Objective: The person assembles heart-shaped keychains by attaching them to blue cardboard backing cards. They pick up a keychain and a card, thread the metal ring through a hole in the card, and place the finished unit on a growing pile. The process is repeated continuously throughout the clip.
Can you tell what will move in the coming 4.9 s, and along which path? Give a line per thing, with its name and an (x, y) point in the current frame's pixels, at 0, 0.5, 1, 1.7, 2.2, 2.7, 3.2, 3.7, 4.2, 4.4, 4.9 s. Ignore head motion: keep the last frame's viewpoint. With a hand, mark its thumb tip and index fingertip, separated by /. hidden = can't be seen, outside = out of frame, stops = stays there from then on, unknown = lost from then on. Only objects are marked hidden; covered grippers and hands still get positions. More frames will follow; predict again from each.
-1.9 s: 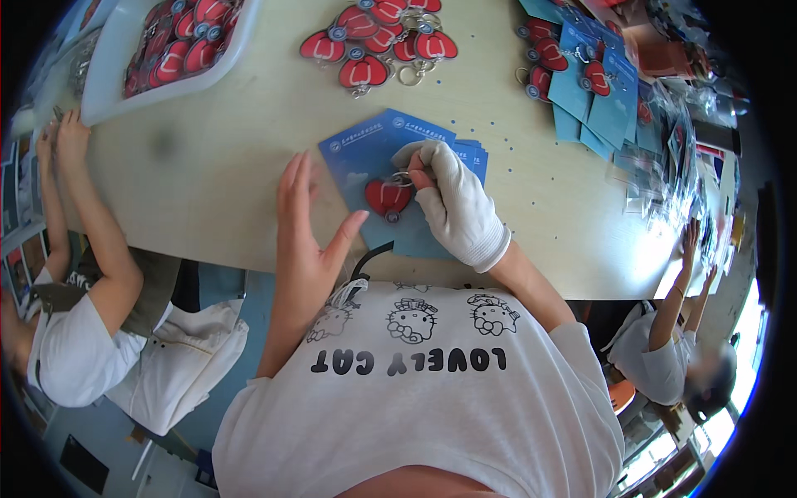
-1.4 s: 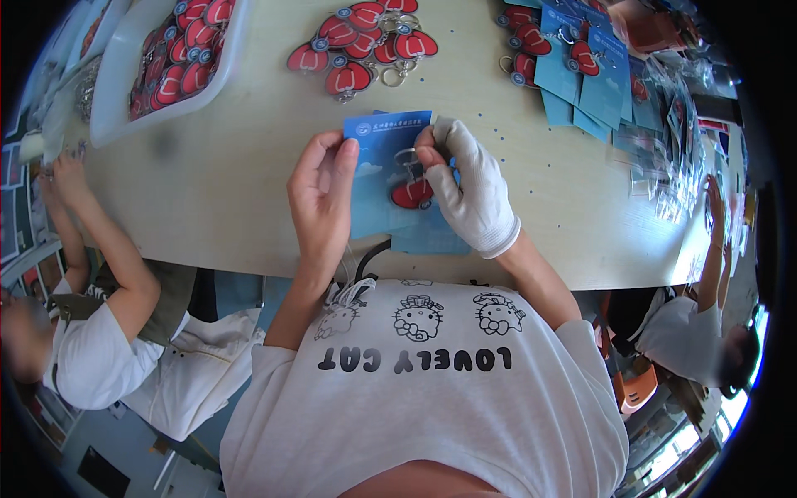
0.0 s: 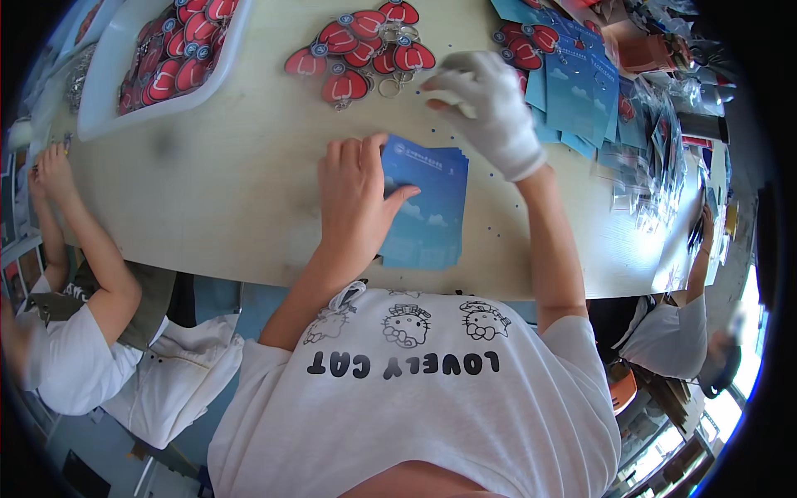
blue backing card: (417, 199) (350, 133) (434, 121) (541, 111) (538, 67) stops
blue backing card: hidden (426, 209) (426, 209) (426, 209) (420, 207) (401, 184) (405, 179) (434, 143) (455, 150) (453, 150) (435, 158)
red heart keychain: (386, 59) (437, 151) (441, 160) (491, 123) (476, 52) stops
red heart keychain: (400, 14) (400, 14) (400, 14) (400, 14) (400, 14) (483, 139) (427, 216) (438, 194) (443, 198) (442, 199) (431, 212)
left hand: (407, 181)/(385, 141) (339, 128)/(334, 107) (430, 132)/(417, 106) (421, 157)/(392, 114) (414, 180)/(387, 147) (382, 144)/(376, 120) (368, 137)/(361, 121) (439, 156)/(423, 117) (434, 156)/(426, 120) (433, 152)/(428, 122) (426, 153)/(414, 107)
right hand: (449, 100)/(445, 84) (463, 118)/(468, 98) (452, 126)/(489, 106) (556, 105)/(584, 68) (426, 46)/(424, 29) (519, 113)/(526, 93) (448, 175)/(453, 154) (451, 150)/(472, 133) (463, 148)/(518, 94) (463, 156)/(518, 101) (453, 168)/(488, 100)

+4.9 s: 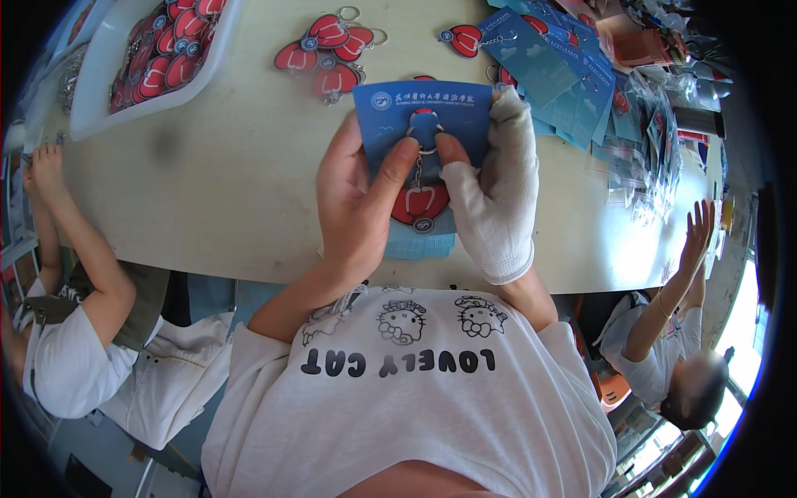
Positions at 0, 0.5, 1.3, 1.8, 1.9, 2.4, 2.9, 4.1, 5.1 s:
blue backing card: (423, 147) (582, 83) (547, 84) stops
blue backing card: hidden (395, 171) (373, 153) (431, 155) (429, 152) (423, 155) (567, 83) (571, 74) hidden
blue backing card: hidden hidden (362, 123) (362, 123) (362, 123) (362, 123) (383, 162) (417, 140) (550, 98)
red heart keychain: (421, 203) (565, 73) (491, 72) stops
red heart keychain: (420, 71) (420, 71) (511, 146) (451, 186) (447, 179) (428, 204) (555, 37) (553, 28) hidden
red heart keychain: (423, 78) (423, 78) (423, 78) (423, 78) (423, 78) (423, 78) (423, 78) (427, 173) (506, 95)
left hand: (417, 144)/(403, 98) (397, 171)/(359, 123) (363, 139)/(351, 123) (432, 146)/(418, 122) (434, 146)/(425, 123) (421, 139)/(405, 102) (394, 160)/(343, 104) (410, 140)/(404, 120) (352, 120)/(329, 82)
right hand: (445, 160)/(479, 91) (562, 80)/(589, 66) (515, 152)/(518, 141) (465, 148)/(467, 115) (472, 142)/(480, 105) (449, 151)/(447, 109) (523, 110)/(540, 94) (455, 143)/(464, 117) (566, 84)/(584, 52)

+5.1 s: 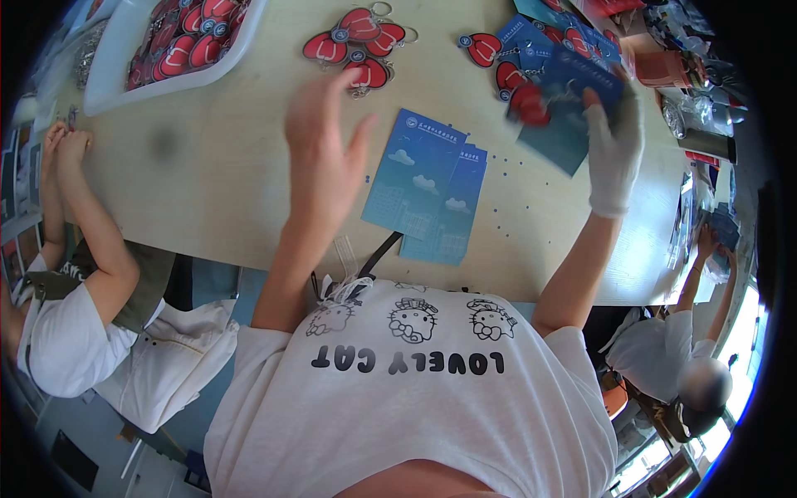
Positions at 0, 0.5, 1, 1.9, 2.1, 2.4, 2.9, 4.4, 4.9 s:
blue backing card: (570, 110) (558, 82) (568, 88) hidden hidden hidden hidden hidden hidden
blue backing card: (411, 172) (435, 172) (370, 155) (362, 150) (377, 134) (434, 111) (451, 127) (555, 81) (555, 81)
blue backing card: hidden hidden (448, 211) (448, 211) (448, 211) (448, 211) (448, 211) (444, 202) (455, 137)
red heart keychain: (483, 50) (473, 49) (569, 22) stops
red heart keychain: (530, 105) hidden hidden (603, 105) (603, 105) (603, 105) (603, 105) hidden hidden
red heart keychain: hidden hidden hidden (534, 102) (510, 81) (416, 184) (445, 168) (522, 39) (522, 39)
red heart keychain: (384, 40) (384, 40) (384, 40) (384, 40) (384, 40) (384, 40) (384, 40) (448, 72) (457, 166)
left hand: (378, 116)/(358, 76) (433, 182)/(409, 126) (358, 126)/(346, 114) (335, 121)/(334, 108) (360, 106)/(356, 94) (420, 114)/(410, 95) (442, 131)/(432, 110) (435, 185)/(417, 142) (447, 134)/(439, 125)
right hand: (588, 98)/(607, 68) (466, 60)/(467, 33) (546, 120)/(541, 95) (541, 96)/(541, 87) (563, 98)/(544, 95) (466, 169)/(488, 129) (473, 135)/(511, 92) (489, 68)/(488, 54) (478, 136)/(486, 122)

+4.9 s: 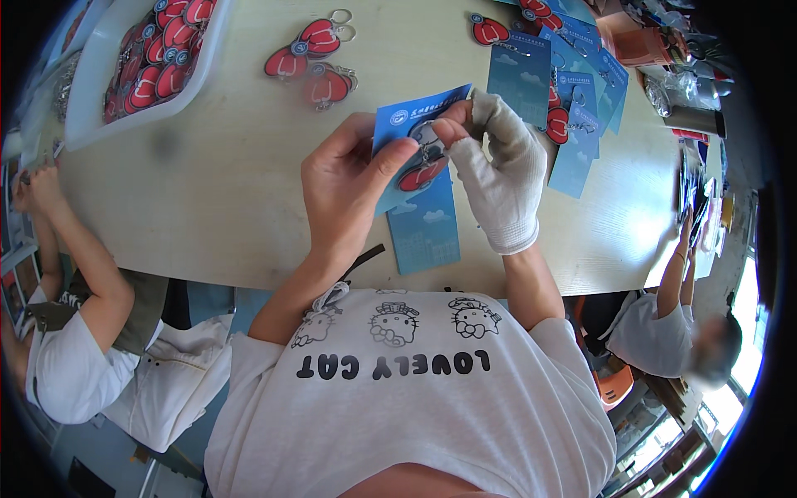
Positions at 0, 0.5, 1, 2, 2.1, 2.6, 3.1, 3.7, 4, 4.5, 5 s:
blue backing card: (417, 143) (416, 135) (553, 97) (526, 71) stops
blue backing card: (423, 227) (423, 227) (423, 227) (403, 117) (417, 116) (431, 138) (427, 170) (559, 81) stops
blue backing card: hidden hidden hidden (418, 232) (418, 232) (418, 232) (418, 232) (425, 239) (390, 203) (370, 150) (417, 150)
red heart keychain: (422, 173) (416, 189) (504, 84) (462, 67) stops
red heart keychain: (319, 37) (319, 37) (319, 37) (385, 173) (395, 171) (423, 186) (421, 223) (537, 30) stops
red heart keychain: hidden hidden hidden hidden hidden hidden hidden (435, 129) (432, 112) (436, 136) (432, 175)
left hand: (410, 141)/(401, 132) (404, 133)/(383, 100) (421, 194)/(391, 129) (381, 115)/(370, 107) (404, 122)/(392, 109) (417, 134)/(417, 106) (426, 157)/(397, 94) (418, 230)/(402, 195) (371, 151)/(360, 144) (355, 103)/(338, 92) (421, 148)/(407, 113)
right hand: (444, 139)/(451, 124) (439, 132)/(469, 89) (571, 64)/(586, 34) (447, 125)/(452, 90) (443, 131)/(455, 95) (460, 122)/(501, 78) (467, 160)/(492, 66) (429, 134)/(428, 117) (465, 119)/(462, 100) (448, 150)/(461, 126) (454, 140)/(468, 95)

